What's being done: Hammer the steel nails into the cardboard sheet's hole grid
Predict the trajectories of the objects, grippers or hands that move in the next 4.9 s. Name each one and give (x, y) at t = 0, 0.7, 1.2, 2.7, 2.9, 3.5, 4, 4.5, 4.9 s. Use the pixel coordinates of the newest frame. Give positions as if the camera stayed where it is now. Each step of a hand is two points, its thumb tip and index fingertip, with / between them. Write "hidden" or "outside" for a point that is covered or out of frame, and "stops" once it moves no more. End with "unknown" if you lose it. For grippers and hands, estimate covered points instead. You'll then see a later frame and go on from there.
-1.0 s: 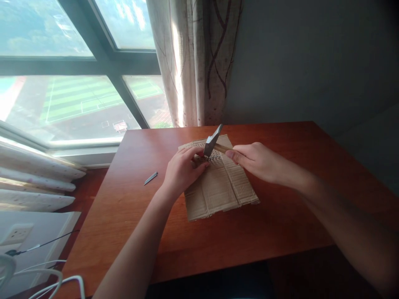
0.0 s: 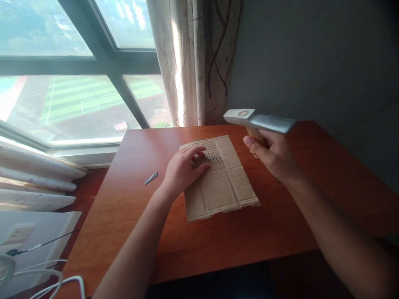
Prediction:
hammer with wooden handle: (256, 135) (288, 139) (284, 139) (307, 139) (304, 138) (283, 137) (228, 142) (222, 150) (223, 150)
steel nail: (152, 179) (152, 178) (152, 178) (205, 157) stops
left hand: (206, 165)/(206, 152) (179, 149)/(180, 145) (154, 179)/(152, 180) (202, 158)/(202, 157) (202, 159)/(203, 158) (202, 159)/(203, 159) (202, 160)/(204, 159) stops
right hand: (244, 139)/(260, 152) (274, 137)/(277, 156) (272, 139)/(274, 158) (293, 135)/(288, 156) (291, 136)/(286, 156) (271, 136)/(273, 155) (228, 147)/(243, 159) (223, 151)/(243, 163) (222, 153)/(241, 165)

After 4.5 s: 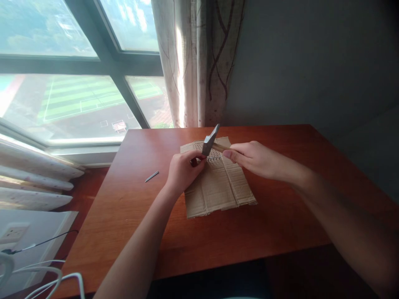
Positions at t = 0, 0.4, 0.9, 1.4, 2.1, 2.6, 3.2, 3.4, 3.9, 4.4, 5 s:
hammer with wooden handle: (223, 149) (223, 150) (222, 151) (248, 136) (299, 139) (299, 137) (299, 138) (300, 138) (301, 137) (302, 138) (263, 135)
steel nail: (152, 178) (152, 178) (152, 178) (152, 178) (152, 178) (160, 173) (166, 170) (189, 155) (203, 155) stops
left hand: (202, 161)/(205, 160) (203, 163)/(203, 159) (203, 164)/(202, 152) (203, 164)/(203, 155) (152, 170)/(152, 171) (158, 175)/(155, 179) (164, 166)/(163, 165) (186, 155)/(184, 153) (201, 157)/(200, 156) (201, 158)/(200, 157) (201, 160)/(201, 159)
right hand: (223, 151)/(241, 163) (222, 153)/(240, 164) (220, 155)/(237, 166) (242, 139)/(252, 153) (286, 134)/(283, 154) (286, 133)/(282, 153) (287, 134)/(282, 155) (287, 134)/(283, 156) (287, 134)/(284, 154) (288, 134)/(286, 155) (255, 137)/(261, 152)

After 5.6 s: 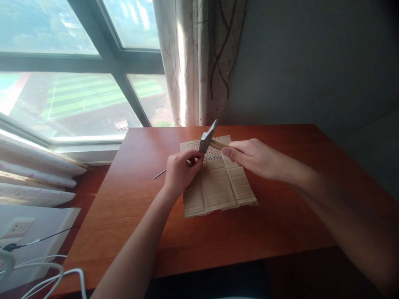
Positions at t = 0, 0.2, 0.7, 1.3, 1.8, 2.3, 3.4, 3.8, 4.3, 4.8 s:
hammer with wooden handle: (221, 147) (223, 144) (222, 147) (218, 152) (221, 152) (284, 134) (297, 136) stops
steel nail: (160, 174) (160, 174) (160, 174) (160, 174) (160, 174) (160, 174) (179, 156) (200, 153) (200, 156) (200, 158)
left hand: (201, 159)/(202, 159) (201, 159)/(202, 160) (201, 163)/(202, 160) (201, 164)/(201, 151) (202, 164)/(202, 154) (197, 157)/(197, 150) (180, 158)/(177, 155) (199, 157)/(199, 155) stops
right hand: (221, 151)/(241, 162) (220, 149)/(241, 161) (220, 152)/(240, 163) (219, 154)/(236, 166) (220, 156)/(238, 166) (268, 130)/(272, 150) (285, 131)/(281, 152) stops

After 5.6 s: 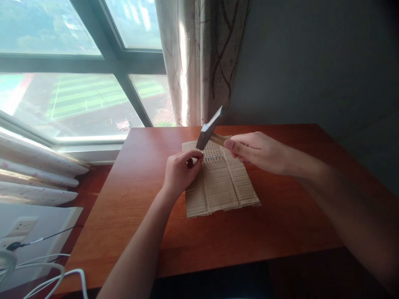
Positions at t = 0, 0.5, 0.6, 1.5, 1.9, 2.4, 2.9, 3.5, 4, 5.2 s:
hammer with wooden handle: (223, 142) (221, 148) (223, 147) (218, 152) (219, 154) (269, 161) (262, 171) (258, 171) (254, 163) (254, 163)
cardboard sheet with hole grid: (218, 177) (218, 177) (218, 177) (218, 177) (218, 177) (218, 177) (218, 177) (218, 177) (217, 175) (284, 152)
left hand: (199, 160)/(201, 160) (199, 162)/(202, 160) (199, 162)/(202, 160) (201, 164)/(201, 150) (201, 164)/(202, 152) (202, 164)/(203, 155) (202, 163)/(203, 156) (201, 164)/(203, 158) (182, 159)/(180, 156) (269, 150)/(260, 155)
right hand: (223, 144)/(241, 159) (221, 148)/(241, 162) (222, 148)/(241, 162) (218, 153)/(238, 166) (218, 155)/(237, 167) (255, 147)/(256, 150) (250, 155)/(253, 159) (246, 155)/(251, 157) (246, 156)/(238, 160) (297, 150)/(288, 152)

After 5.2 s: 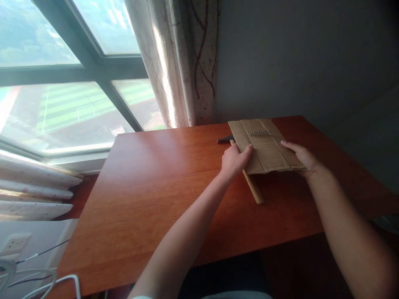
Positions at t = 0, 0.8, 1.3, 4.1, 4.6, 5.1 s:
left hand: (252, 146)/(246, 151) (213, 163)/(213, 165) (199, 169)/(203, 165) (221, 233)/(225, 232) (226, 204)/(218, 191) (205, 163)/(199, 177)
right hand: (280, 143)/(272, 146) (226, 168)/(223, 162) (200, 162)/(198, 161) (205, 166)/(199, 169) stops

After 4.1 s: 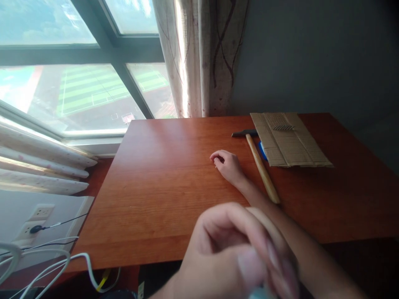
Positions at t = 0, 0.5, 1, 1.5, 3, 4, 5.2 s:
left hand: (261, 237)/(267, 237) (250, 201)/(240, 186) (220, 156)/(212, 169) (211, 166)/(217, 166) (211, 170)/(214, 167) stops

